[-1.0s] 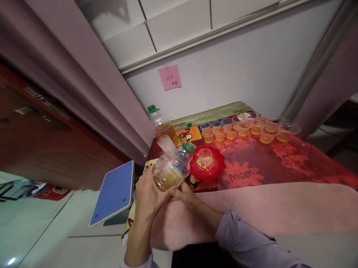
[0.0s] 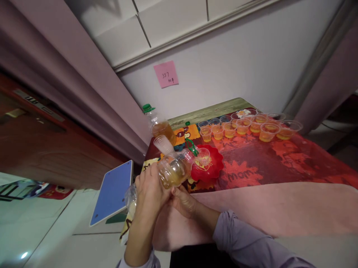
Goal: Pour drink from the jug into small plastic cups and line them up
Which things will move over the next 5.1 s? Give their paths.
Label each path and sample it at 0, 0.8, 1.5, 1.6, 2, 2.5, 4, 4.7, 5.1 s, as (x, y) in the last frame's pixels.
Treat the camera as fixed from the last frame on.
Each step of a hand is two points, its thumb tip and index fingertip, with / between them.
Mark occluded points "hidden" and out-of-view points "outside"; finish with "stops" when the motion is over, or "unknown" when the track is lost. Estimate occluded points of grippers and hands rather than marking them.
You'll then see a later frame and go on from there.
right hand: (169, 190)/(164, 177) (172, 189)/(164, 178) (174, 187)/(164, 178) stops

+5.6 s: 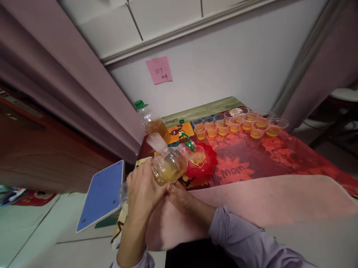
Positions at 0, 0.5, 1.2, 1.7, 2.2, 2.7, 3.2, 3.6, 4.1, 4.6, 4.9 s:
large clear open jug with green handle: (162, 170) (135, 172) (140, 173) (139, 170) (138, 171) (138, 171) (141, 171) (143, 172) (143, 173) (142, 172) (140, 172)
small clear plastic cup: (198, 155) (198, 155) (198, 155) (199, 149) (243, 129) stops
small clear plastic cup: hidden hidden hidden hidden hidden hidden hidden (157, 144) (153, 138) (194, 151) (197, 153)
left hand: (168, 177)/(155, 163) (149, 179)/(131, 174) (150, 184)/(132, 176) (151, 182)/(132, 175) (151, 182)/(130, 175) (149, 183)/(132, 176) (149, 187)/(133, 176) stops
right hand: (165, 187)/(159, 173) (166, 181)/(163, 171) (194, 158)/(199, 144) (193, 152)/(199, 142) (237, 130)/(246, 121) (238, 129)/(246, 119) (159, 145)/(158, 140) (158, 144)/(160, 145) (155, 139)/(155, 139) (197, 154)/(197, 155) (201, 157)/(199, 156)

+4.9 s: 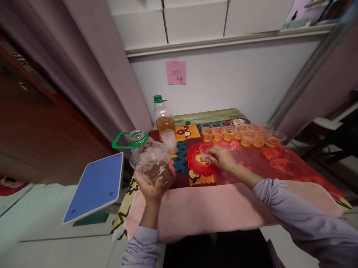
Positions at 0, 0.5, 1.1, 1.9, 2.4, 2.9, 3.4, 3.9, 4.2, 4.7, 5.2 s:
large clear open jug with green handle: (152, 162) (151, 161) (152, 162) (169, 155) (172, 159) stops
left hand: (163, 177)/(143, 165) (162, 177)/(142, 165) (162, 177)/(143, 166) (172, 171)/(153, 151) (173, 169)/(164, 150) (170, 167)/(166, 149) stops
right hand: (208, 156)/(206, 155) (203, 151)/(205, 140) (198, 154)/(206, 138) (167, 180)/(166, 164) (174, 174)/(166, 167) (179, 171)/(167, 166) (180, 171)/(165, 166) stops

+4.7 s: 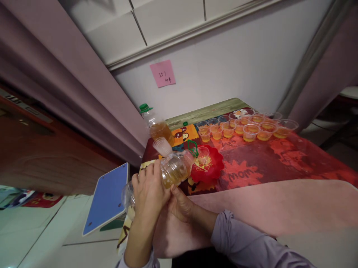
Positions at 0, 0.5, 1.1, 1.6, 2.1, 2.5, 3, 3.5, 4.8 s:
large clear open jug with green handle: (164, 173) (165, 174) (164, 174) (164, 174) (164, 173) (164, 173) (165, 173) (146, 174) (141, 177)
right hand: (170, 185)/(158, 181) (170, 185)/(158, 181) (170, 186)/(158, 181) (170, 186)/(158, 182) (171, 186)/(158, 181) (171, 186)/(159, 182) (169, 187)/(158, 182) (162, 190)/(164, 176) (198, 157)/(201, 147)

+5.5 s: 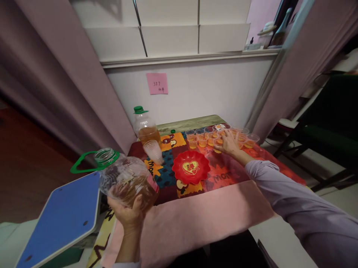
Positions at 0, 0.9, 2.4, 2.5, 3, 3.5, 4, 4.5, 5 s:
large clear open jug with green handle: (127, 181) hidden (129, 180) (128, 181) (130, 182) (151, 177) (160, 185) stops
small clear plastic cup: hidden (151, 150) (190, 162) stops
right hand: (215, 146)/(219, 140) (160, 151)/(158, 147) (195, 164)/(193, 163) (195, 165)/(191, 160) (195, 177)/(193, 166) (168, 208)/(170, 181) (173, 194)/(169, 190) (174, 188)/(167, 189) (175, 185)/(166, 192)

